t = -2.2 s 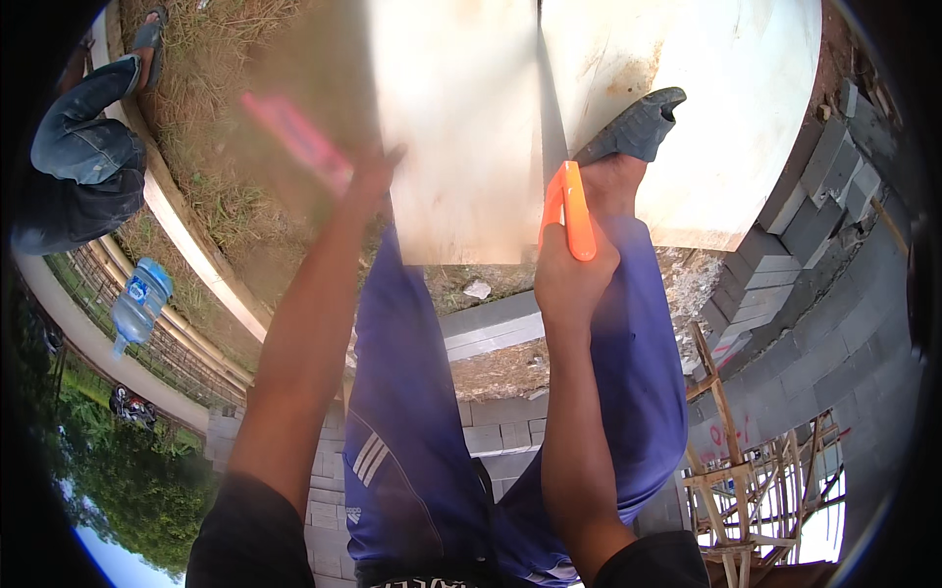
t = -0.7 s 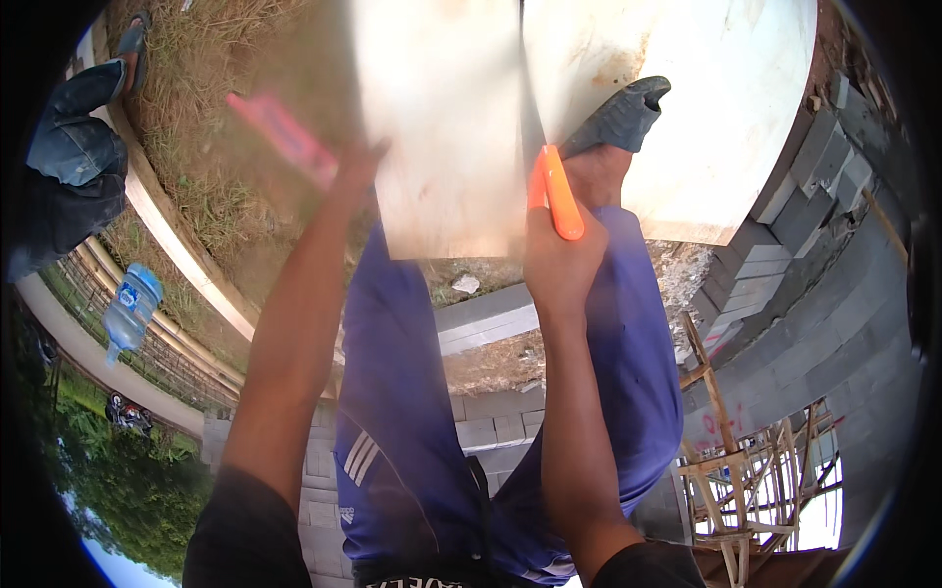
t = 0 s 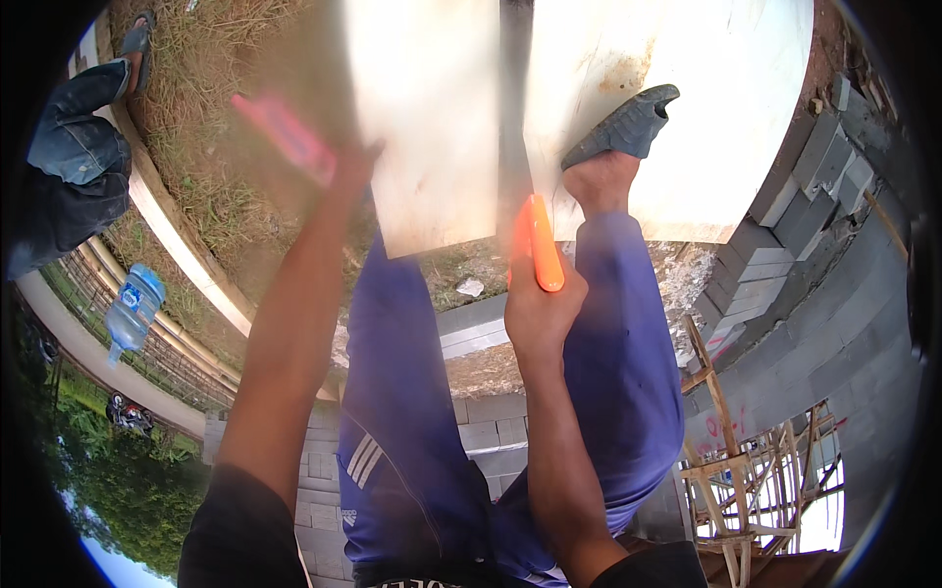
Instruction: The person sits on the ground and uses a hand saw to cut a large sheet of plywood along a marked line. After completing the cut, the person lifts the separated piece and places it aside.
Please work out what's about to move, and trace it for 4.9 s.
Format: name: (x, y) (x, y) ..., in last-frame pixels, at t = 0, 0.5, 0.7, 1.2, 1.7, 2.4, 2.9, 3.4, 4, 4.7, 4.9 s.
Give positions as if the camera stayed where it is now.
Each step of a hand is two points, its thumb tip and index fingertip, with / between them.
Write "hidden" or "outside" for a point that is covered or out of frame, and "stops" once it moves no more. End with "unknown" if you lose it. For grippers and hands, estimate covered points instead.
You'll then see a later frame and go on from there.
hand saw with orange handle: (533, 191) (707, 103) (744, 47) (759, 97) stops
long narrow plywood strip: (427, 81) (417, 52) (396, 48) outside hidden hidden hidden hidden hidden hidden hidden
left hand: (375, 145)/(361, 142) (344, 137)/(356, 143) (312, 142)/(326, 151) (208, 200)/(243, 206) unknown
right hand: (528, 252)/(528, 247) (672, 198)/(691, 170) (711, 130)/(738, 100) (522, 314)/(566, 247) unknown

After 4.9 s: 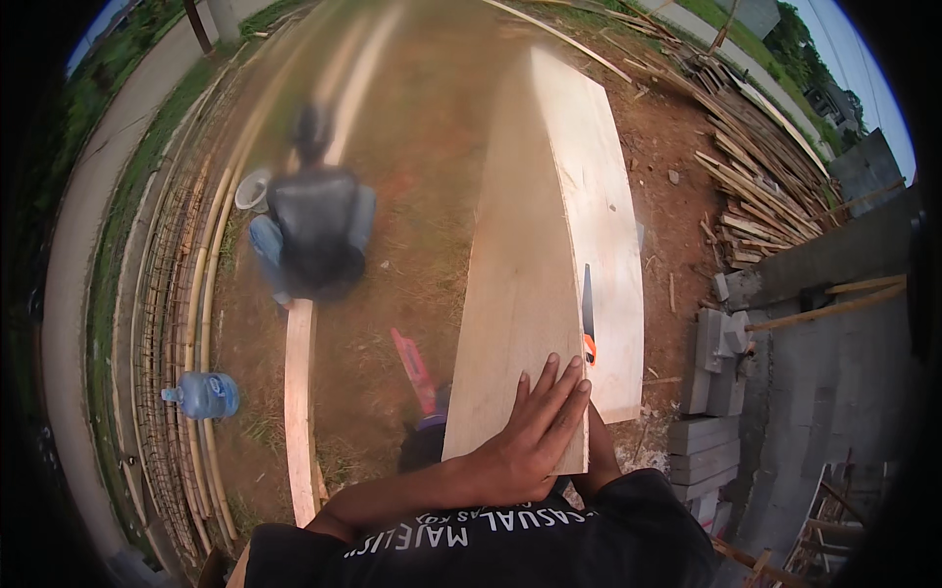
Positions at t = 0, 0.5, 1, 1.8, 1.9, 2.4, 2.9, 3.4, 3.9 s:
long narrow plywood strip: (521, 265) (586, 283) (655, 275) (668, 268) (662, 259) (651, 211) (633, 163) (629, 190) (594, 106)
left hand: (553, 453)/(583, 382) (634, 449)/(660, 398) (748, 418)/(777, 368) (597, 243)/(585, 251) (597, 233)/(589, 246) (587, 205)/(580, 219) (567, 147)/(571, 167) (532, 142)/(520, 156) (533, 96)/(533, 107)
right hand: (562, 295)/(529, 297) (652, 311)/(617, 302) (692, 433)/(695, 402) (736, 424)/(734, 419) (745, 430)/(743, 430) (788, 454)/(786, 468) (824, 378)/(821, 414) (836, 340)/(832, 377) (834, 262)/(851, 300)

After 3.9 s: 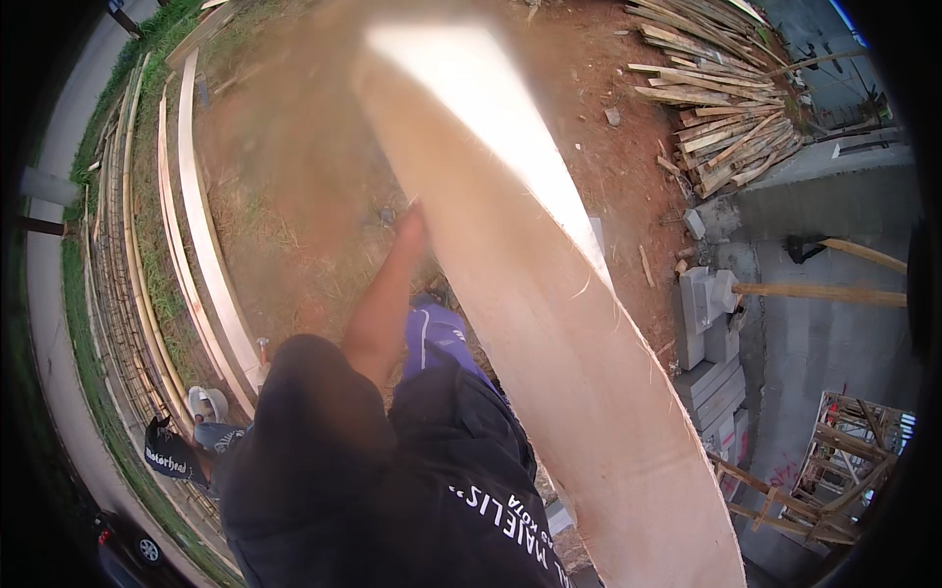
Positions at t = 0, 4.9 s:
left hand: (420, 204)/(426, 212) (548, 188)/(519, 206)

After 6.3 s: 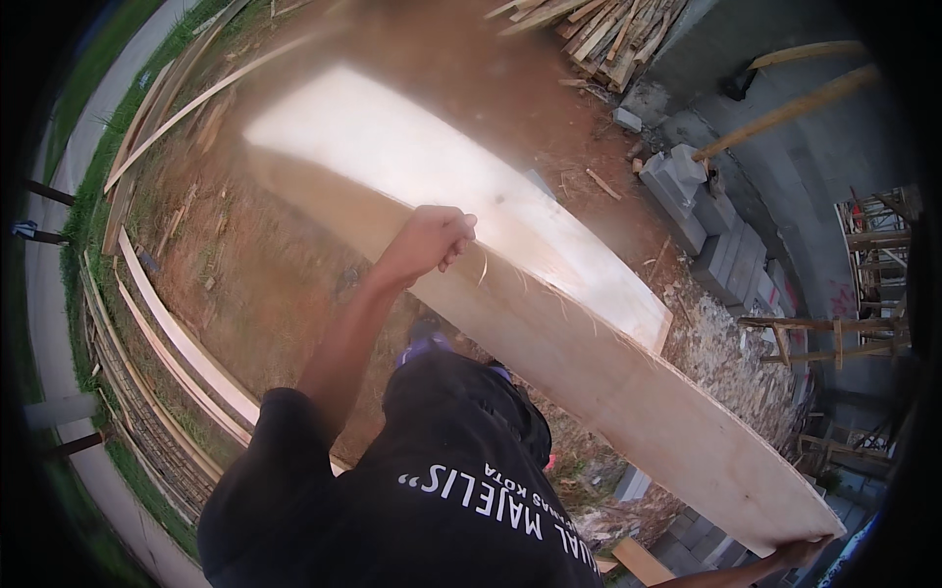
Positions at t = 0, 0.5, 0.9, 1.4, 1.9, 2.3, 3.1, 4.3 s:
long narrow plywood strip: (500, 312) (515, 342) (520, 347) (568, 371) (585, 392) (612, 380) (623, 388) (635, 409)
left hand: (465, 215)/(450, 250) (487, 256)/(472, 286) (547, 254)/(524, 266) (530, 287)/(525, 312) (552, 315)/(529, 346) (632, 316)/(623, 330) (644, 318)/(625, 337) (582, 307)/(563, 326)
right hand: (822, 535)/(833, 538) (803, 544)/(814, 546) (791, 535)/(798, 529) (783, 513)/(787, 508) (774, 511)/(775, 502) (779, 494)/(774, 488) (774, 491)/(768, 485) (771, 502)/(764, 496)

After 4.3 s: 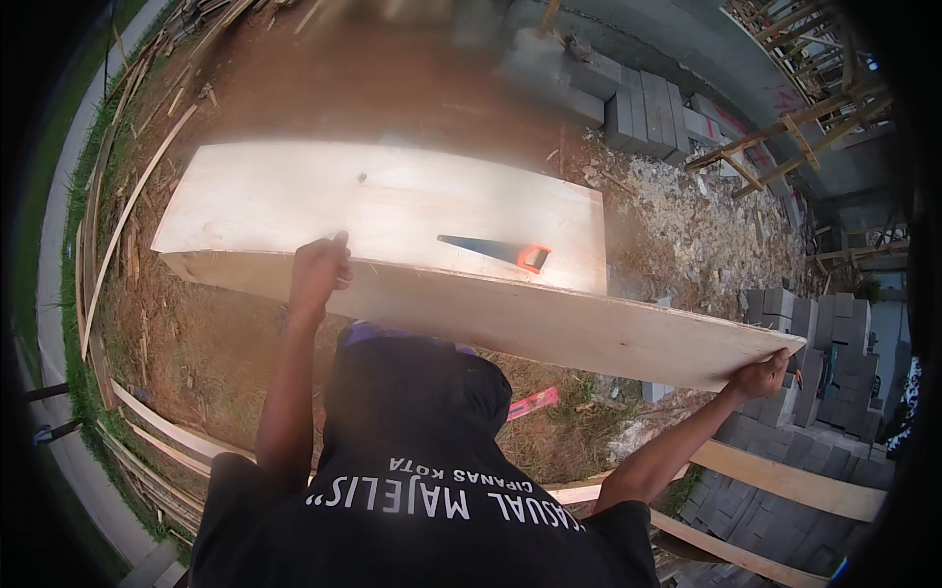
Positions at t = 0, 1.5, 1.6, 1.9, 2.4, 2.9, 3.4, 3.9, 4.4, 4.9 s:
long narrow plywood strip: (464, 306) (301, 332) (290, 326) (233, 320) (202, 320) (212, 309) (206, 284) (211, 268) (187, 283) (177, 292)
left hand: (343, 229)/(348, 256) (337, 317)/(323, 305) (338, 316)/(323, 304) (297, 312)/(295, 280) (226, 366)/(218, 323) (188, 311)/(204, 323) (185, 278)/(196, 289) (187, 261)/(198, 274) (162, 272)/(172, 278) (153, 270)/(161, 274)
right hand: (788, 355)/(777, 348) (800, 334)/(818, 340) (789, 295)/(806, 290) (234, 307)/(237, 260) (231, 312)/(242, 296) (253, 309)/(263, 300) (258, 286)/(266, 279) (253, 272)/(262, 266) (230, 297)/(239, 289) (218, 314)/(225, 311)

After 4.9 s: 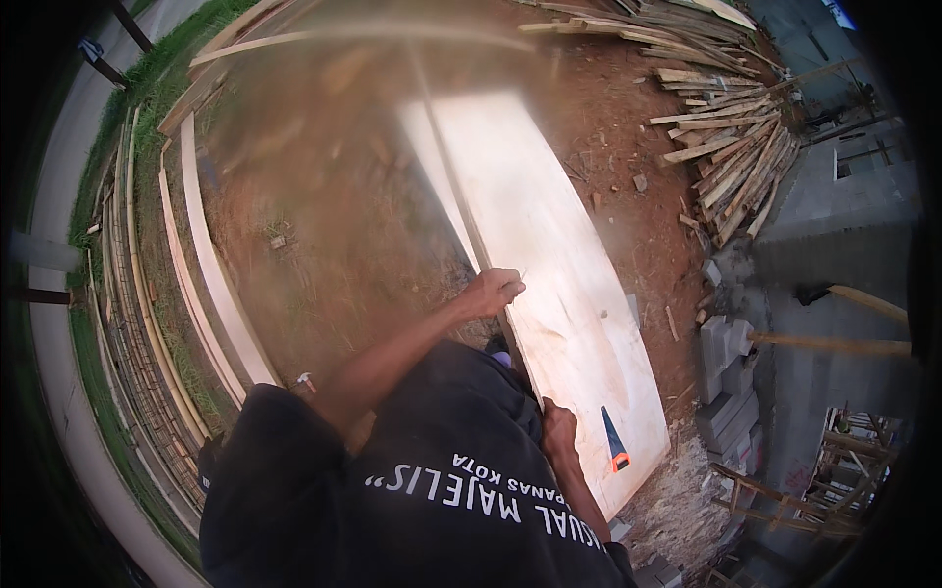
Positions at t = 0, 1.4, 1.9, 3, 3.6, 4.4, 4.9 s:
long narrow plywood strip: (508, 326) (467, 307) (449, 308) (454, 331) (444, 319) (467, 336) (468, 156)
left hand: (518, 281)/(508, 284) (426, 171)/(422, 175) (392, 155)/(386, 164) (395, 226)/(395, 216) (423, 281)/(421, 246) (451, 325)/(451, 294) (503, 329)/(473, 269)
right hand: (542, 407)/(543, 404) (515, 458)/(519, 445) (507, 469)/(511, 457) (527, 472)/(529, 466) (514, 457)/(516, 453) (531, 420)/(541, 398) (434, 150)/(469, 135)

